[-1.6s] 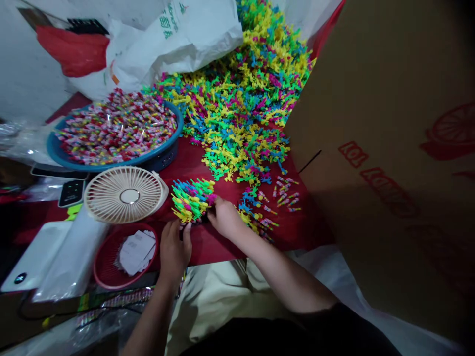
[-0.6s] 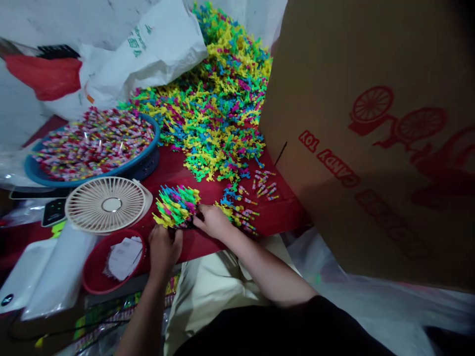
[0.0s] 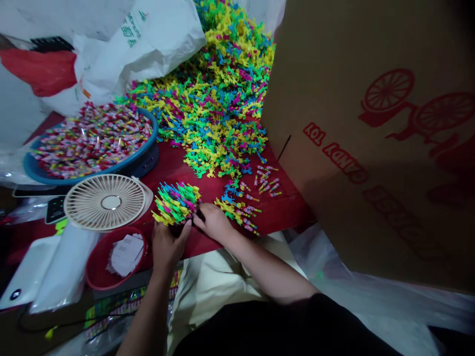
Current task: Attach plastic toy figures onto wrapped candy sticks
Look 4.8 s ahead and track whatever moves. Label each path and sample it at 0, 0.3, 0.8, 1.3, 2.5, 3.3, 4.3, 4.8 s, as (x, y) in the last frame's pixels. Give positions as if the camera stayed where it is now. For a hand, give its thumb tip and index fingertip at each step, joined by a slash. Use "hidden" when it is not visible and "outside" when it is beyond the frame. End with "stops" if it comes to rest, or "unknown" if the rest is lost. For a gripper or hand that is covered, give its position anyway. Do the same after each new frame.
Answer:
green toy candy stick: hidden hidden hidden hidden (238, 215) (217, 200) (209, 203) (200, 202)
right hand: (193, 216)/(194, 214) (194, 217)/(196, 217) (194, 217)/(196, 217) (196, 218)/(199, 218) (245, 230)/(243, 227) (208, 210)/(209, 213) (205, 212)/(204, 215) (203, 212)/(202, 213)

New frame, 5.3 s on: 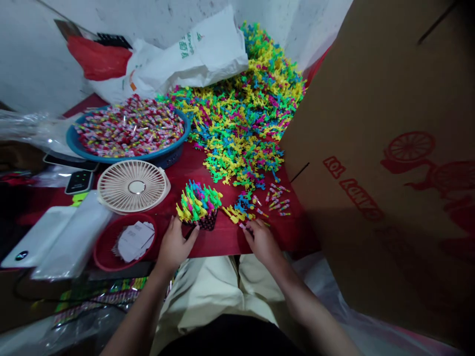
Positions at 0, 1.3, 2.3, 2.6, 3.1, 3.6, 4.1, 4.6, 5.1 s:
yellow toy candy stick: (235, 218) (208, 223) (216, 225) (226, 230) (218, 222) (219, 226) (218, 230) (210, 225) (206, 221)
left hand: (197, 227)/(188, 216) (187, 228)/(191, 228) (190, 227)/(192, 226) (189, 227)/(192, 228) (189, 228)/(192, 228) (190, 228)/(192, 230) stops
right hand: (245, 229)/(245, 233) (202, 228)/(207, 228) (207, 230)/(213, 223) (209, 229)/(210, 227) (207, 228)/(206, 224) (209, 225)/(207, 227) (208, 227)/(207, 229) stops

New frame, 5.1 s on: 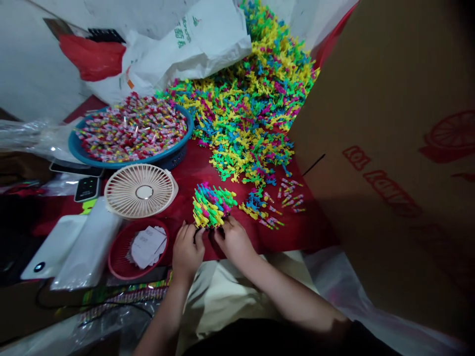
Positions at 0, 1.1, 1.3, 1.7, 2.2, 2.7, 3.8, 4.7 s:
yellow toy candy stick: (253, 214) (235, 207) (236, 213) (225, 218) (225, 217) (227, 219) (220, 217) hidden
right hand: (218, 229)/(215, 228) (226, 222)/(232, 215) (225, 221)/(232, 222) (223, 224)/(224, 221) (224, 225)/(224, 224) (224, 225)/(224, 224) (220, 224)/(220, 223) (250, 227)/(253, 230)

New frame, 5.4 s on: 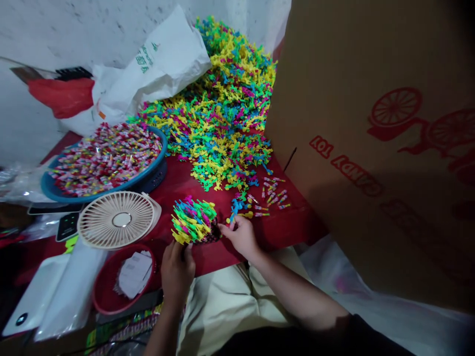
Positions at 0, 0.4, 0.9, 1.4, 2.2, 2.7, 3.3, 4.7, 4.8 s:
blue toy candy stick: (234, 215) (228, 214) (217, 224) (215, 223) hidden hidden hidden hidden hidden
yellow toy candy stick: (251, 215) (251, 215) (251, 215) (251, 215) (251, 215) (245, 217) (215, 239) hidden hidden
blue toy candy stick: hidden hidden hidden (243, 204) (243, 204) (243, 204) (243, 204) (240, 208) (240, 214)
right hand: (218, 226)/(231, 232) (216, 226)/(227, 229) (216, 232)/(223, 226) (216, 231)/(216, 232) (226, 227)/(222, 225) (250, 229)/(250, 227) (208, 241)/(212, 237) (249, 222)/(250, 222) (236, 230)/(240, 228)

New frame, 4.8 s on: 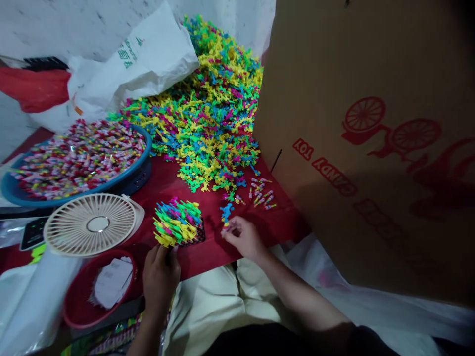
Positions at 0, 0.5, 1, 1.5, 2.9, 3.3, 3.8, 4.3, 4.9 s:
blue toy candy stick: (227, 216) (219, 220) (203, 229) (199, 229) hidden hidden hidden hidden hidden
magenta toy candy stick with yellow base: hidden hidden hidden hidden (239, 214) (216, 268) (214, 314) (223, 321) (218, 288)
left hand: (175, 248)/(176, 248) (174, 248)/(175, 246) (175, 249)/(177, 248) (172, 251)/(176, 253) (172, 260)/(160, 262) (224, 264)/(215, 254) (220, 303)/(219, 308) (234, 318)/(231, 318) (216, 297)/(226, 277)
right hand: (223, 232)/(227, 230) (204, 232)/(211, 229) (201, 236)/(201, 234) (201, 237)/(203, 237) (248, 216)/(246, 216) (241, 269)/(231, 264) (254, 293)/(239, 295) (259, 288)/(246, 302) (216, 300)/(227, 290)

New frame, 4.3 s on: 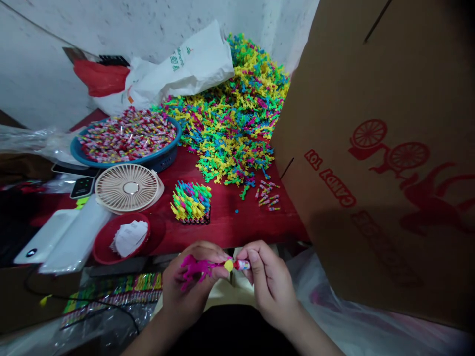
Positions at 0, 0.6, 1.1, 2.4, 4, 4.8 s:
magenta toy candy stick with yellow base: (215, 267) (214, 257) (219, 222) (217, 217) hidden hidden
clear plastic bag: (76, 235) (76, 235) (76, 235) (76, 235) (82, 238) (26, 248)
left hand: (225, 262)/(223, 265) (211, 262)/(223, 248) (189, 238)/(186, 229) (93, 229)/(100, 223) (44, 235)/(41, 232) outside
right hand: (248, 254)/(235, 264) (210, 266)/(220, 263) (208, 223)/(209, 226) (218, 221)/(224, 233) (142, 246)/(142, 239) (140, 241)/(143, 242)

